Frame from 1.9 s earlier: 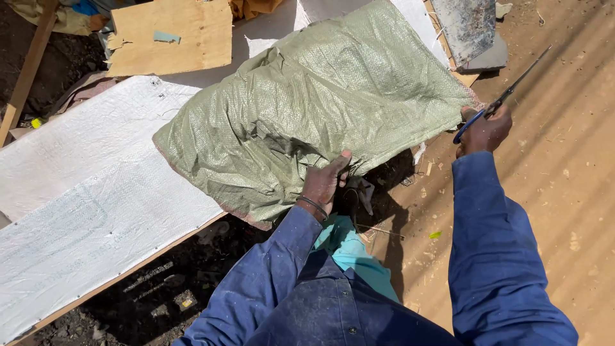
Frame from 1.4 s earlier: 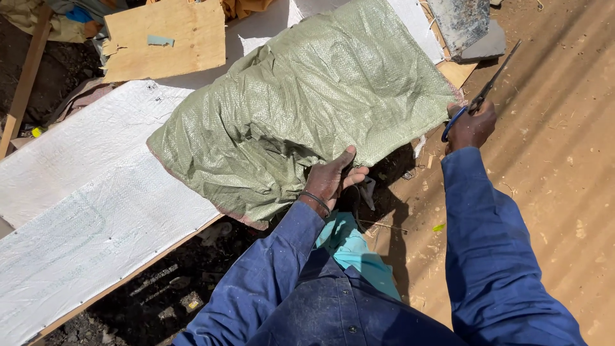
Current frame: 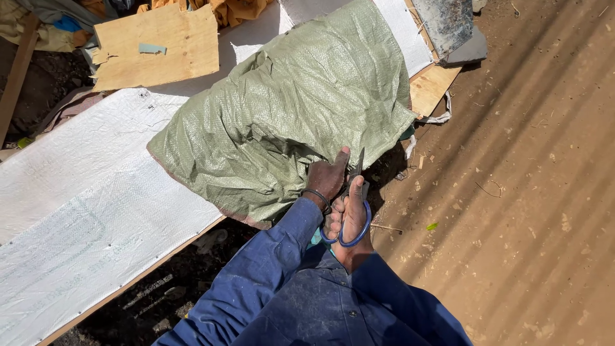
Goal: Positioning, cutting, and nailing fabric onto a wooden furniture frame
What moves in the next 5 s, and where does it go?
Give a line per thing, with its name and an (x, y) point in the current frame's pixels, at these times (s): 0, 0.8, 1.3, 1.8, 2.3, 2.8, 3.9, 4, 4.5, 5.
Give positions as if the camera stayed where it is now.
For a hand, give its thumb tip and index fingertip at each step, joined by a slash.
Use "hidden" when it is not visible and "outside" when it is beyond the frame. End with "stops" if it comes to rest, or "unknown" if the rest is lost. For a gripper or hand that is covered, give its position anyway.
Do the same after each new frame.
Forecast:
blue-handled scissors: (352, 192) (354, 176) (366, 175) (362, 186) (398, 165) (401, 181) (370, 191) (371, 186) (379, 182) (391, 167)
left hand: (351, 150)/(335, 177) (342, 170)/(323, 175) (327, 183)/(317, 173) (319, 183)/(315, 163) (325, 164)/(317, 181) (377, 143)/(371, 161) (367, 137)/(373, 163) (365, 137)/(372, 162) (374, 142)/(364, 156) (380, 140)/(360, 171)
right hand: (363, 178)/(339, 209) (373, 166)/(338, 186) (385, 161)/(352, 181) (362, 178)/(349, 207) (374, 158)/(385, 163) (385, 184)/(395, 187) (371, 171)/(351, 181) (370, 171)/(357, 182) (379, 170)/(365, 203) (403, 156)/(373, 180)

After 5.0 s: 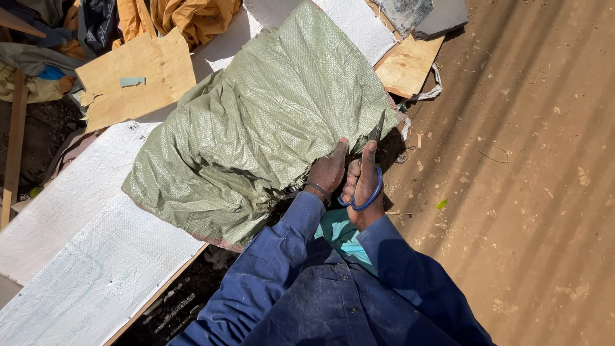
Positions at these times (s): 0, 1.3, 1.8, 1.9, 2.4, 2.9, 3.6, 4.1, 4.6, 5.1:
green woven sack: (264, 123) (256, 130) (256, 128) (254, 129) (242, 129) (204, 140) (99, 279) (144, 269) (164, 284) (168, 255)
blue-handled scissors: (368, 159) (369, 164) (377, 142) (377, 139) (377, 117) (413, 76) (274, 208) (310, 216) (332, 226) (352, 241)
left hand: (352, 133)/(344, 166) (339, 145)/(337, 170) (330, 150)/(330, 173) (329, 155)/(329, 171) (295, 150)/(309, 168) (131, 190)/(146, 183) outside/(132, 343) (264, 260)/(279, 263) (326, 249)/(318, 261) (294, 240)/(306, 241)
right hand: (377, 145)/(354, 174) (388, 145)/(354, 178) (398, 122)/(362, 152) (397, 120)/(368, 150) (350, 116)/(365, 124) (366, 97)/(393, 91) (257, 233)/(278, 223) (294, 242)/(309, 230) (317, 248)/(328, 242) (336, 256)/(342, 270)

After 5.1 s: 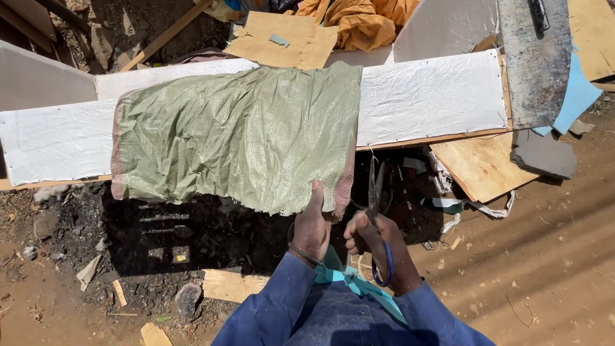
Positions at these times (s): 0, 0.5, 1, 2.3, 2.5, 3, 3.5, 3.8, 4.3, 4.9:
blue-handled scissors: (374, 216) (352, 247) (352, 238) (353, 210) (353, 199) (365, 216) (347, 192) (359, 206) (364, 208) (348, 221)
left hand: (322, 198)/(329, 207) (321, 192)/(324, 190) (323, 194)/(327, 199) (310, 238)/(316, 201) (321, 233)/(315, 201) (295, 224)/(288, 203) (349, 192)/(330, 173) (349, 157)/(352, 158) (317, 158)/(324, 173) (336, 201)/(328, 170)
right hand: (356, 215)/(348, 235) (365, 240)/(336, 271) (365, 224)/(343, 257) (367, 193)/(344, 228) (362, 185)/(341, 218) (339, 218)/(354, 230) (326, 199)/(331, 203) (332, 218)/(345, 219) (344, 211)/(352, 226) (363, 208)/(326, 215)

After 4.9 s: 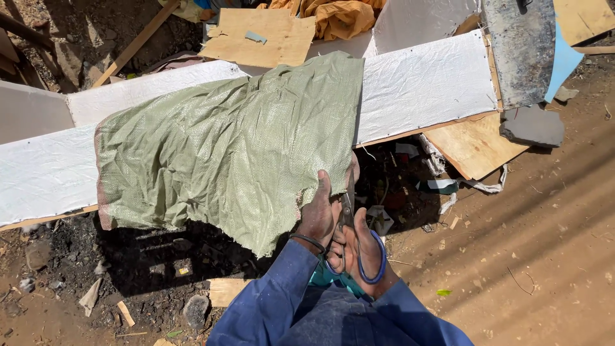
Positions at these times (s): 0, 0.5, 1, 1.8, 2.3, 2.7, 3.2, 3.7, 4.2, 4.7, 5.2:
green woven sack: (235, 152) (239, 153) (238, 153) (239, 157) (243, 158) (239, 161) (239, 160) (237, 164) (233, 160) (227, 157) (203, 160)
blue-handled scissors: (350, 226) (360, 202) (348, 220) (364, 186) (362, 173) (366, 158) (366, 161) (370, 152) (395, 140) (406, 138) (389, 167)
left hand: (335, 203)/(323, 173) (342, 193)/(332, 188) (324, 216)/(315, 182) (308, 211)/(308, 204) (289, 251)/(284, 221) (272, 250)/(264, 222) (250, 246)/(234, 224) (231, 258)/(212, 237) (174, 251)/(211, 274) (140, 255)/(180, 267) (216, 212)/(216, 238)
right hand: (364, 211)/(326, 221) (372, 194)/(351, 225) (372, 201)/(339, 235) (386, 175)/(357, 205) (390, 158)/(354, 187) (383, 147)/(356, 176) (392, 137)/(358, 163) (394, 130)/(363, 154) (421, 120)/(386, 143) (443, 116)/(401, 135) (368, 161)/(382, 175)

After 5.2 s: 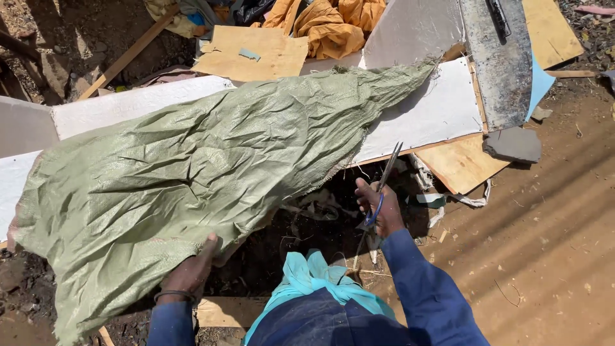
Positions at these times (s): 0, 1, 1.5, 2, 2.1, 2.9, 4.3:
green woven sack: (197, 178) (179, 174) (232, 171) (248, 158) (248, 163) (281, 157) (282, 158)
blue-handled scissors: (381, 185) (367, 202) (365, 182) (362, 217) (360, 236) (387, 252) (405, 209)
left hand: (210, 232)/(209, 257) (303, 176)/(288, 150) (313, 243)/(303, 238) (379, 162)/(377, 151) (388, 144)/(378, 150) (405, 134)/(412, 137) (381, 140)/(408, 144)
right hand: (362, 179)/(375, 193) (343, 192)/(354, 207) (337, 178)/(350, 187) (331, 221)/(345, 203) (335, 233)/(353, 223) (363, 249)/(369, 232) (437, 203)/(382, 226)

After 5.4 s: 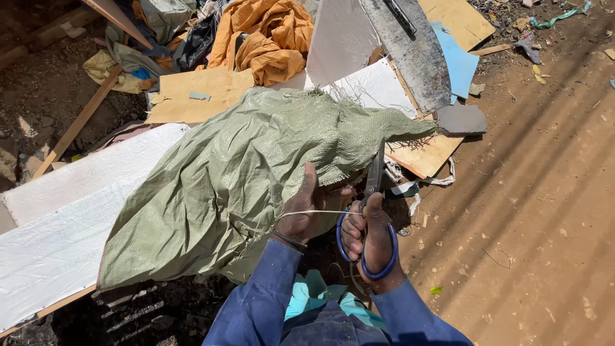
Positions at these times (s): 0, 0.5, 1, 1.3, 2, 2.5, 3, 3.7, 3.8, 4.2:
green woven sack: (240, 178) (230, 182) (265, 180) (262, 174) (258, 181) (243, 183) (253, 177) (247, 173) (242, 172) (241, 169)
blue-handled scissors: (370, 202) (356, 234) (448, 136) (433, 172) (379, 202) (336, 223) (370, 181) (353, 191) (338, 217) (384, 210)
left hand: (323, 195)/(325, 176) (311, 150)/(325, 120) (364, 162)/(376, 173) (339, 147)/(344, 148) (339, 159)/(350, 154) (304, 161)/(311, 152) (278, 147)/(316, 136) (294, 127)/(317, 131) (289, 121)/(312, 121) (276, 126)/(295, 109)
right hand: (381, 197)/(359, 228) (364, 240)/(350, 268) (403, 136)/(419, 150) (414, 168)/(398, 187) (395, 200)/(367, 231) (342, 205)/(336, 245) (339, 182)/(356, 183) (340, 198)/(346, 190) (333, 215)/(329, 203) (369, 216)/(355, 227)

